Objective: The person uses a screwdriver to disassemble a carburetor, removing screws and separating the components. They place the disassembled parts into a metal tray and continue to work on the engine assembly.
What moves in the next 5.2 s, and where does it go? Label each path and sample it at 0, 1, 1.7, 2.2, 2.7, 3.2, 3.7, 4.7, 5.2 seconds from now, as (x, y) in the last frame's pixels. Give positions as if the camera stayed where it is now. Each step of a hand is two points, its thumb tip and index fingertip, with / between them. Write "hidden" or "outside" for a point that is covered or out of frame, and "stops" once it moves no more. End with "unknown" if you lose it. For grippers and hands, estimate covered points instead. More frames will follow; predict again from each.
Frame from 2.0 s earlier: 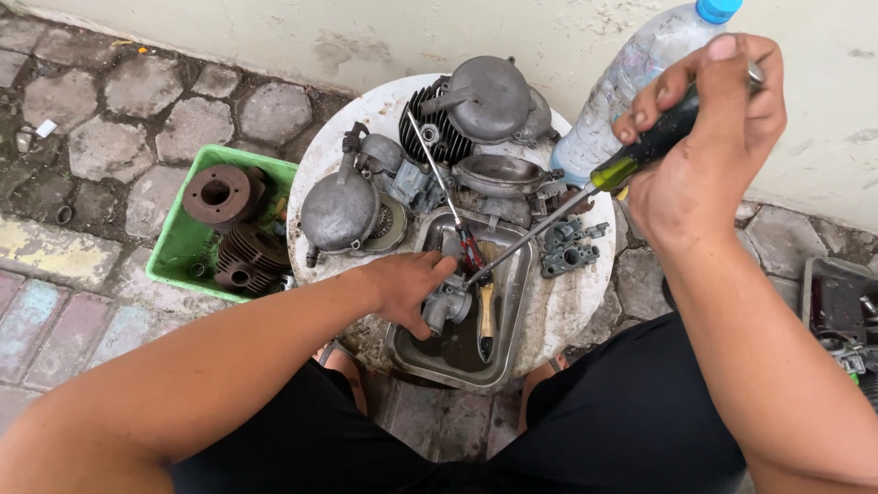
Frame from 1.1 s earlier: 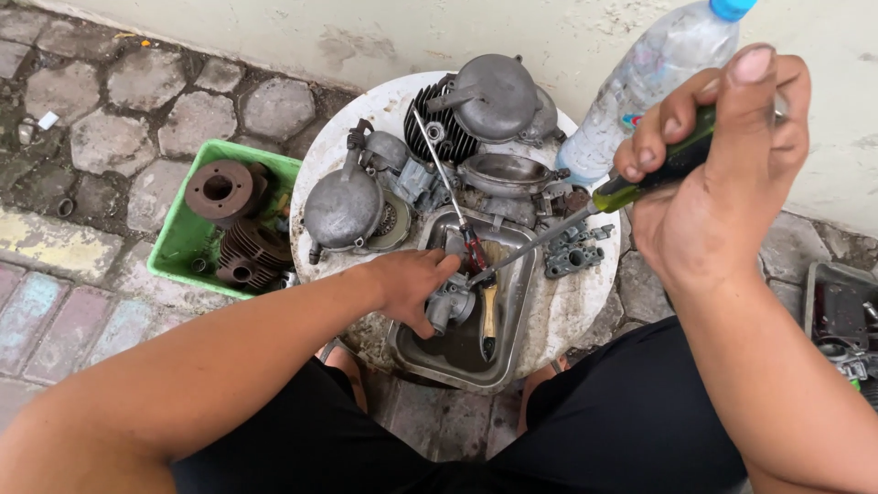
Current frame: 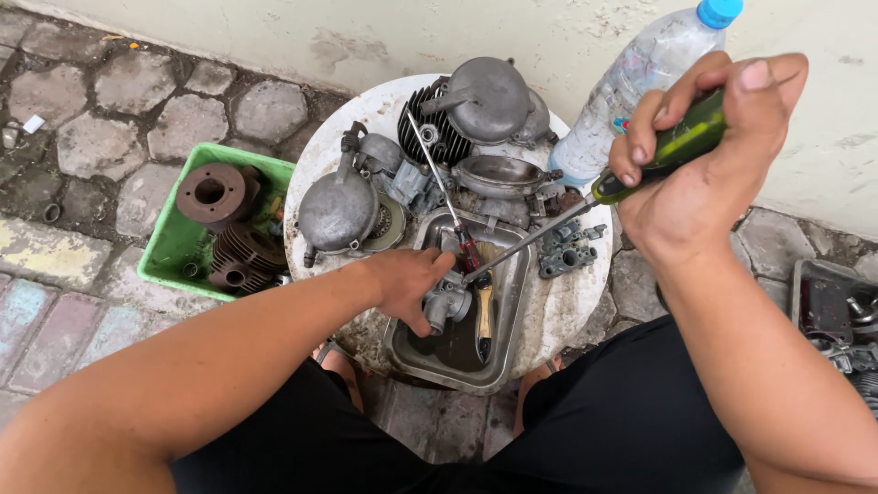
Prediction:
long screwdriver with green and black handle: (598, 196) (593, 205) (586, 204) (573, 200) (587, 205) stops
right hand: (746, 69)/(724, 100) (739, 61)/(713, 131) (732, 55)/(701, 116) (625, 73)/(699, 46) (759, 98)/(707, 159) (771, 119)/(701, 140) (783, 112)/(714, 133) (771, 105)/(717, 131) (780, 104)/(717, 130)

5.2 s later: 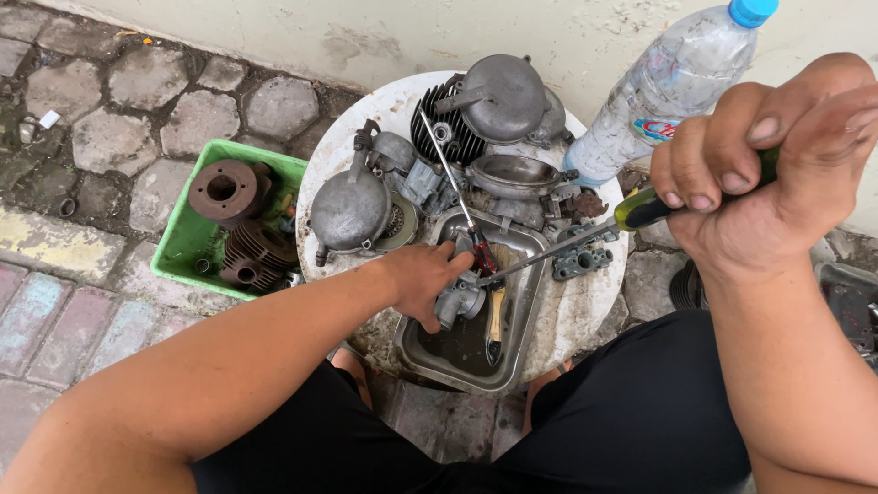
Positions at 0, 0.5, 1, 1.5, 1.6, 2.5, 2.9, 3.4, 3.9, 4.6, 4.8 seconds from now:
long screwdriver with green and black handle: (621, 218) (618, 218) (611, 210) (617, 210) (618, 208) (627, 208) (633, 207) (751, 212) (748, 204) (743, 213) (744, 216)
left hand: (433, 336)/(461, 271) (433, 336)/(459, 272) (430, 336)/(461, 275) (436, 333)/(459, 271) (436, 333)/(459, 271) (435, 335)/(456, 274) (433, 338)/(460, 275) (438, 328)/(470, 281) (436, 277)/(464, 296) (432, 276)/(467, 305) (430, 280)/(470, 309)
right hand: (844, 115)/(763, 138) (835, 118)/(758, 137) (833, 83)/(737, 98) (815, 51)/(752, 137) (809, 45)/(754, 128) (820, 63)/(737, 121) (806, 84)/(716, 119) outside outside outside outside

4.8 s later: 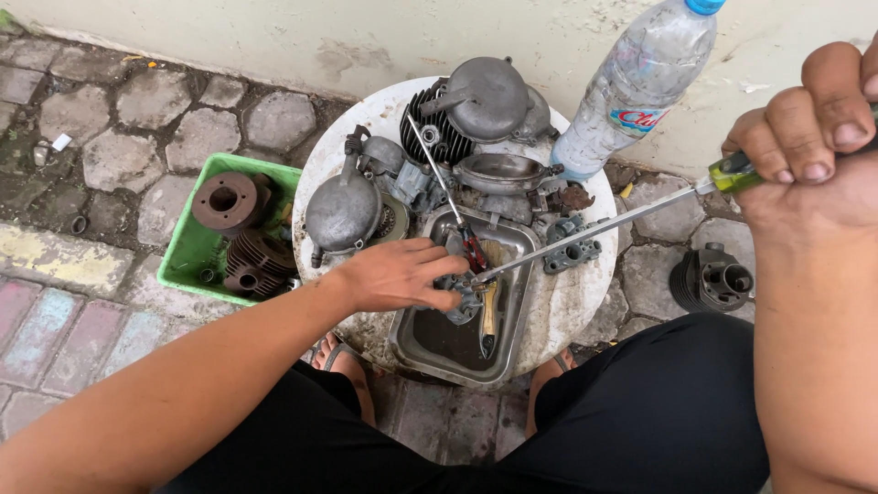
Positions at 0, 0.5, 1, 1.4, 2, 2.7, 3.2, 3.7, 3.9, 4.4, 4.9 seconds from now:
long screwdriver with green and black handle: (700, 189) (698, 188) (695, 191) (693, 191) (685, 162) (690, 147) (682, 139) (681, 142) (667, 151) (578, 174) (678, 140)
small silver carburetor body: (460, 294) (459, 294) (459, 295) (460, 295) (462, 303) (467, 296) (465, 294) (467, 297) (470, 296) (463, 296) (484, 296)
left hand: (417, 273)/(454, 297) (420, 274)/(453, 297) (418, 279)/(456, 299) (416, 276)/(454, 300) (427, 286)/(457, 296) (425, 278)/(460, 294) (421, 277)/(459, 292) (423, 283)/(459, 296) (438, 302)/(462, 296) (457, 325)/(462, 270) (490, 322)/(476, 270)
right hand: outside/(873, 100) (864, 73)/(860, 143) (868, 74)/(867, 109) (873, 69)/(864, 104) (871, 31)/(828, 51) (850, 27)/(833, 20) (857, 25)/(824, 16) (848, 43)/outside (825, 41)/(815, 2) (677, 72)/(662, 53) (825, 48)/(814, 15)

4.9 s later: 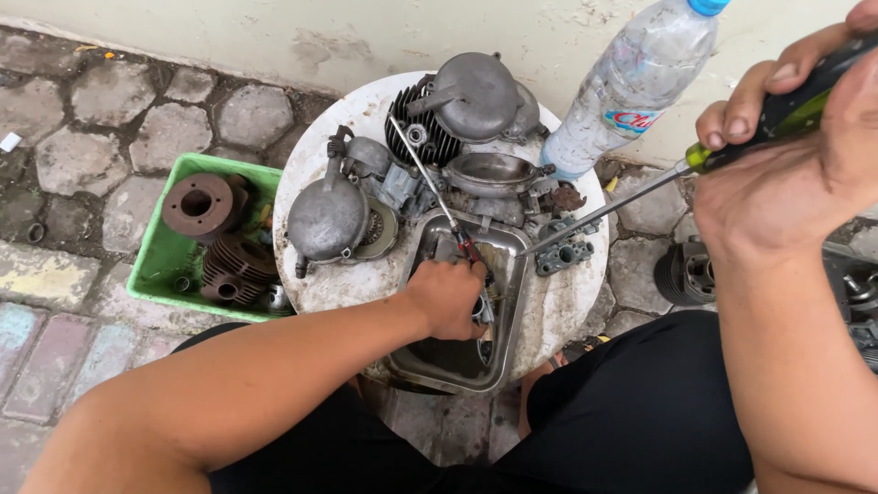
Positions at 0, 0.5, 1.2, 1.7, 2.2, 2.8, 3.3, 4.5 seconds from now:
long screwdriver with green and black handle: (693, 161) (714, 176) (660, 193) (650, 188) (639, 184) (638, 179) (645, 159) (715, 159)
small silver carburetor body: (480, 307) (480, 297) (471, 303) (471, 304) (472, 303) (472, 302) (471, 304) (433, 296)
left hand: (487, 335)/(471, 280) (475, 333)/(470, 281) (466, 335)/(456, 294) (466, 334)/(459, 290) (465, 334)/(457, 293) (465, 333)/(458, 290) (466, 339)/(459, 286) (441, 321)/(434, 283)
right hand: (860, 72)/(844, 33) outside/(854, 90) (834, 119)/(817, 63) (817, 105)/(797, 59) (832, 104)/(789, 52) (793, 79)/(798, 35) (763, 41)/outside outside

